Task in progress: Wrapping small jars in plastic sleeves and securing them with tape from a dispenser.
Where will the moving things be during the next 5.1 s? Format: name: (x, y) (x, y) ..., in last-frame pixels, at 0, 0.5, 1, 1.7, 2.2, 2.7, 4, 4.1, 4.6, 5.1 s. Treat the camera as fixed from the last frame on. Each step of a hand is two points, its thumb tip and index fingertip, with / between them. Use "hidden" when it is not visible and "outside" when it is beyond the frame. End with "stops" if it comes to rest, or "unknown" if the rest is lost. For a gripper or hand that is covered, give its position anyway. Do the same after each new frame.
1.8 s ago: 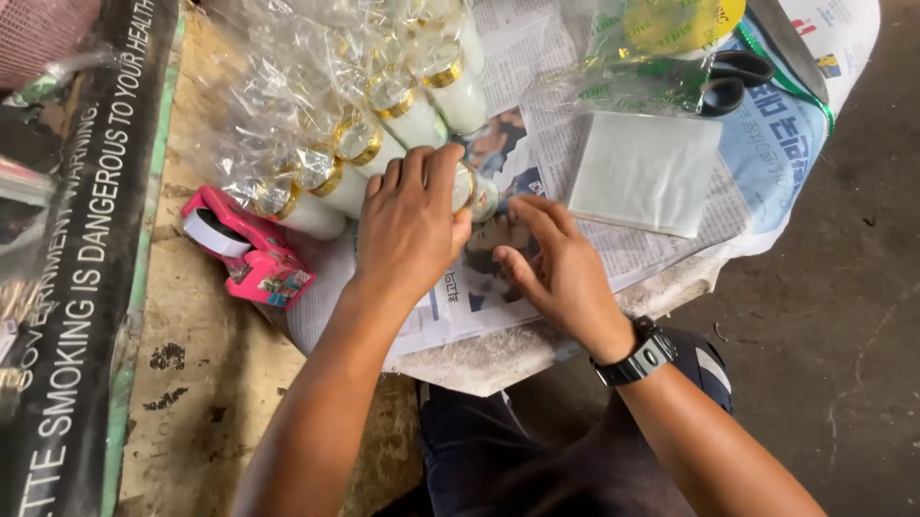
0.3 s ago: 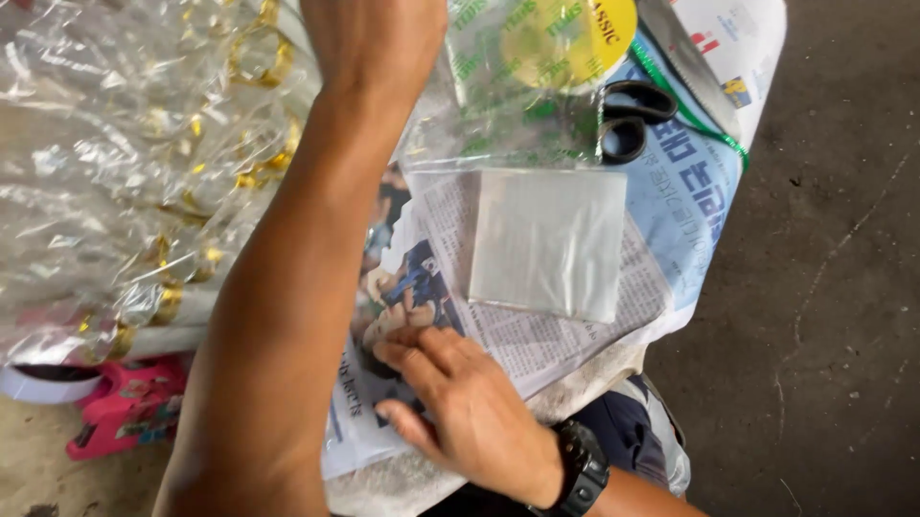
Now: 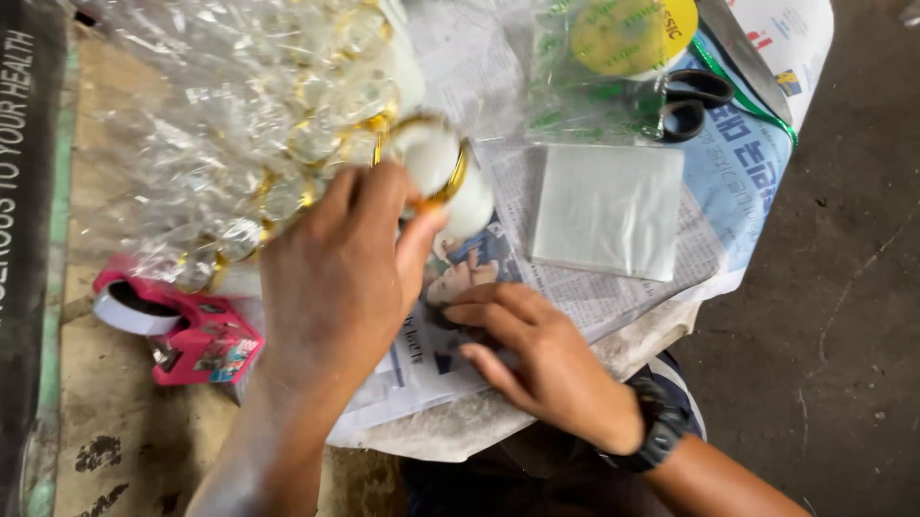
white jar with gold rim: (441, 184) (364, 293) (364, 293) (364, 293) (364, 293) (364, 293) (364, 293) (364, 293) (367, 314) (366, 334)
clear plastic sleeve: hidden hidden (535, 109) (389, 341) (420, 373) (421, 355) (462, 366) (491, 368) (542, 352) (423, 325)
left hand: (448, 215)/(406, 210) (467, 356)/(427, 342) (543, 416)/(521, 375) (350, 408)/(353, 374) (392, 405)/(396, 405) (449, 404)/(448, 402) (473, 395)/(477, 406) (457, 404)/(460, 410) (393, 331)/(341, 274) (370, 368)/(335, 307)
right hand: (464, 348)/(450, 312) (559, 106)/(601, 94) outside (454, 326)/(440, 300) (467, 340)/(440, 322) (727, 341)/(473, 234) (495, 405)/(507, 366) (560, 359)/(551, 343) (601, 319)/(587, 325) (462, 323)/(452, 325)

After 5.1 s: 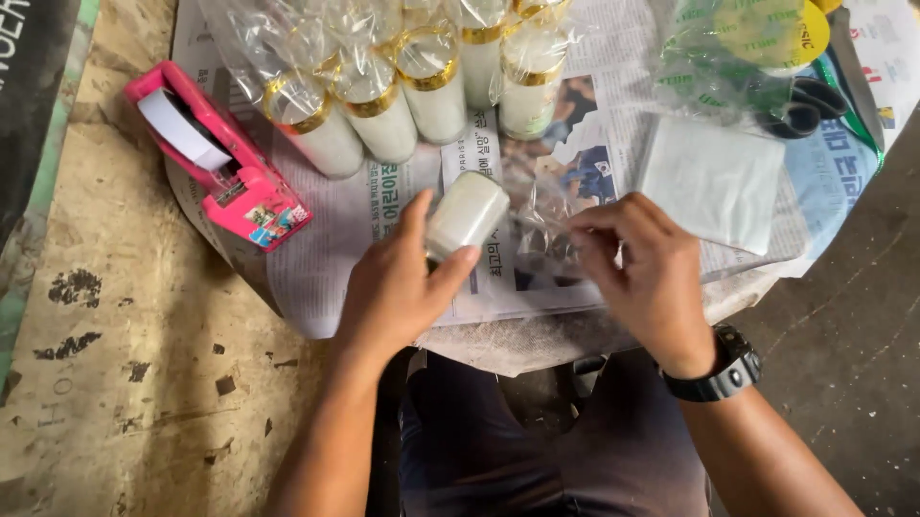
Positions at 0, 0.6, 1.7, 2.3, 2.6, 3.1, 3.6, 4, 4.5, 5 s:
white jar with gold rim: (461, 223) (552, 328) (557, 269) (606, 206) (595, 240) (591, 234) (549, 234) (542, 237) (531, 243) (533, 241)
clear plastic sleeve: (543, 223) (563, 259) (566, 244) (626, 178) (675, 157) (669, 199) (586, 231) (562, 235) (546, 241) (558, 241)
left hand: (467, 254)/(427, 188) (522, 345)/(566, 268) (513, 254)/(550, 277) (566, 150)/(562, 175) (631, 57)/(637, 95) (588, 308)/(570, 157) (522, 286)/(523, 192) (491, 225)/(474, 224) (490, 241)/(476, 207) (486, 230)/(468, 230)
right hand: (587, 228)/(579, 227) (605, 247)/(596, 247) (605, 229)/(596, 231) (728, 97)/(712, 120) (843, 106)/(804, 29) (607, 260)/(620, 219) (630, 258)/(648, 180) (622, 219)/(638, 227) (577, 218)/(586, 217) (644, 232)/(644, 219)

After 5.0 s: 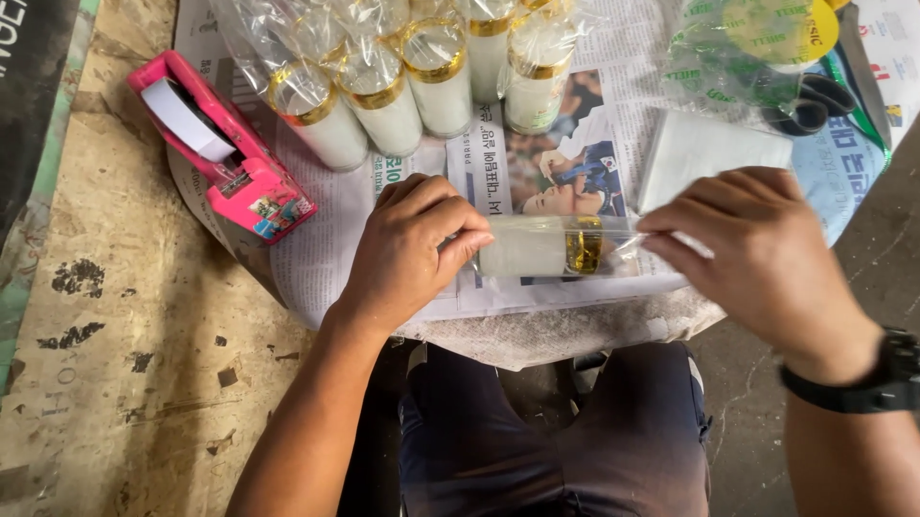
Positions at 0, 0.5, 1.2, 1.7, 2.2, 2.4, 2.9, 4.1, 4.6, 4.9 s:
white jar with gold rim: (539, 246) (544, 243) (539, 259) (537, 255) (538, 246) (545, 221) (548, 262) (545, 273) (538, 282) (543, 287)
clear plastic sleeve: (563, 246) (573, 243) (550, 258) (547, 255) (549, 246) (555, 222) (558, 263) (556, 277) (550, 286) (555, 290)
pink tape dispenser: (221, 148) (221, 148) (221, 148) (221, 148) (221, 148) (221, 148) (221, 148) (221, 148) (201, 143) (223, 145)
left hand: (491, 234)/(474, 233) (492, 233)/(480, 232) (504, 256)/(489, 241) (505, 260)/(489, 237) (502, 232)/(483, 234) (509, 236)/(489, 234) (512, 283)/(497, 279) (372, 212)/(370, 208) (276, 180)/(211, 190) (243, 210)/(187, 184)
right hand: (650, 239)/(649, 225) (706, 206)/(706, 192) (584, 240)/(587, 233) (581, 242)/(588, 228) (586, 218)/(594, 217) (591, 223)/(608, 221) (611, 286)/(607, 277) (619, 273)/(610, 254) (614, 284)/(601, 261) (617, 291)/(605, 269)

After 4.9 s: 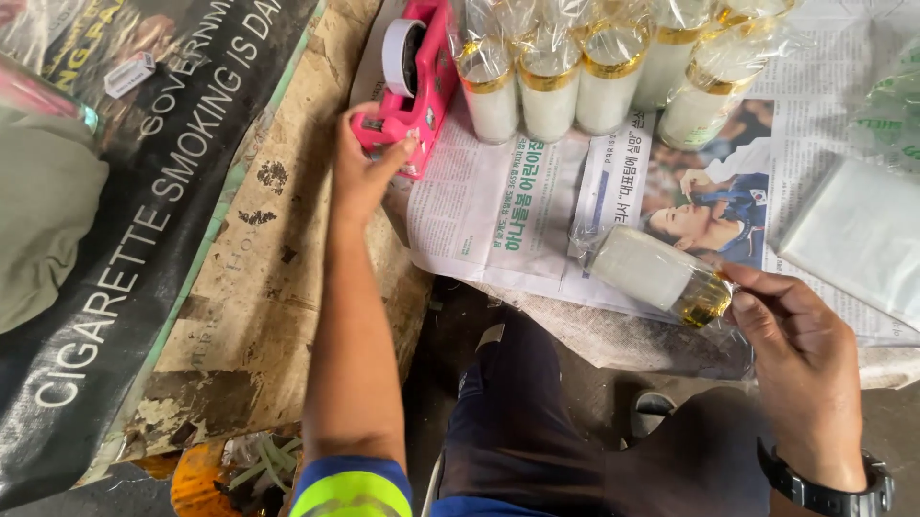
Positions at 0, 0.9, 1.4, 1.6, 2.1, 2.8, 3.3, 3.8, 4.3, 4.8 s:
white jar with gold rim: (660, 276) (663, 276) (665, 277) (655, 278) (666, 275) (666, 278) (683, 295) stops
clear plastic sleeve: (671, 281) (673, 281) (676, 283) (666, 284) (676, 281) (682, 292) (697, 305) (702, 301) stops
left hand: (416, 142)/(380, 112) (345, 137)/(352, 121) (358, 145)/(362, 145) (353, 157)/(356, 160) (636, 319)/(683, 317) (711, 303)/(722, 273) (671, 237)/(742, 268) (751, 277)/(729, 262) (719, 268)/(738, 243) (717, 366)/(719, 278)
right hand: (740, 297)/(732, 275) (745, 297)/(737, 276) (746, 301)/(740, 280) (743, 303)/(728, 279) (746, 298)/(733, 278) (740, 307)/(729, 283) (744, 312)/(729, 287) (741, 313)/(732, 289) (744, 319)/(762, 271) (734, 318)/(718, 268)

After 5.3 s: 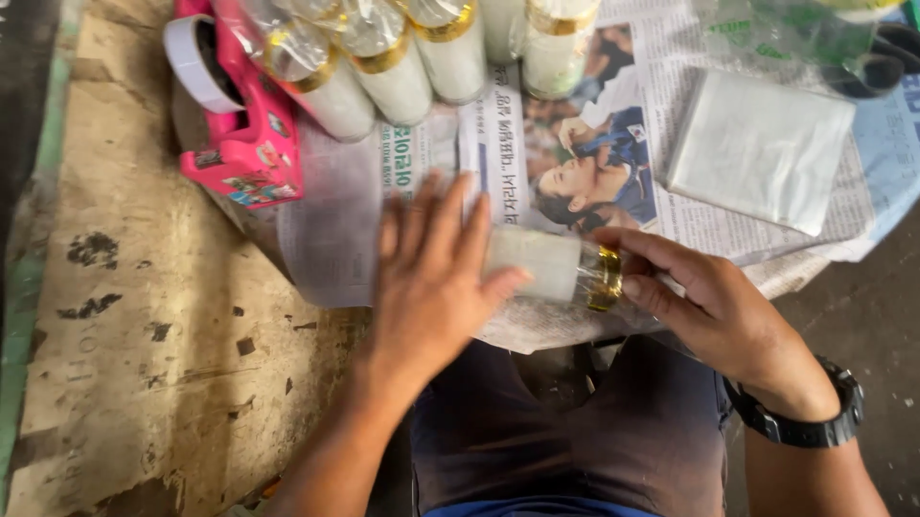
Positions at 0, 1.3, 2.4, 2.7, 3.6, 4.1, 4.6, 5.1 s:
white jar with gold rim: (552, 267) (540, 280) (553, 280) (555, 280) (546, 280) (550, 282) (547, 285) (546, 292)
clear plastic sleeve: (565, 270) (553, 282) (565, 283) (567, 283) (558, 282) (562, 285) (558, 287) (557, 294)
pink tape dispenser: (240, 112) (208, 122) (234, 134) stops
left hand: (524, 273)/(482, 200) (145, 189)/(170, 184) (388, 311)/(457, 300) (445, 280)/(505, 275) (509, 295)/(488, 226) (508, 226)/(506, 228) (504, 233)/(494, 242) (522, 304)/(521, 243)
right hand: (627, 285)/(597, 237) (612, 300)/(583, 250) (624, 299)/(595, 247) (623, 300)/(596, 248) (618, 298)/(590, 247) (621, 303)/(593, 250) (618, 310)/(599, 253) (621, 315)/(601, 264)

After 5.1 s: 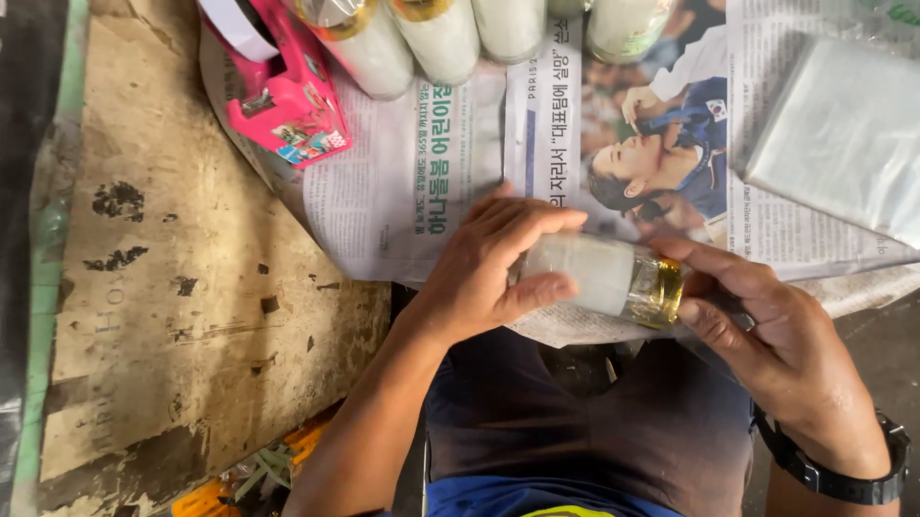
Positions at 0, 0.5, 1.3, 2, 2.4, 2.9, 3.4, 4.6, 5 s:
white jar with gold rim: (602, 279) (631, 263) (670, 227) (653, 249) (633, 257) (634, 254) (629, 252) (630, 238) (646, 228)
clear plastic sleeve: (615, 281) (650, 267) (667, 246) (645, 271) (625, 279) (623, 271) (622, 269) (624, 258) (645, 237)
pink tape dispenser: (277, 79) (277, 79) (277, 79) (277, 79) (277, 79) (277, 79) (269, 62) stops
left hand: (577, 291)/(581, 221) (592, 320)/(643, 209) (665, 237)/(649, 228) (674, 239)/(668, 200) (665, 232)/(651, 228) (163, 80)/(174, 80) (211, 86)/(233, 69) (357, 235)/(390, 232) (633, 283)/(674, 277)
right hand: (686, 312)/(668, 251) (705, 304)/(690, 239) (660, 274)/(671, 154) (653, 288)/(685, 219) (640, 297)/(678, 238) (631, 297)/(683, 255) (618, 287)/(676, 247) (631, 287)/(674, 235) (659, 313)/(681, 222)

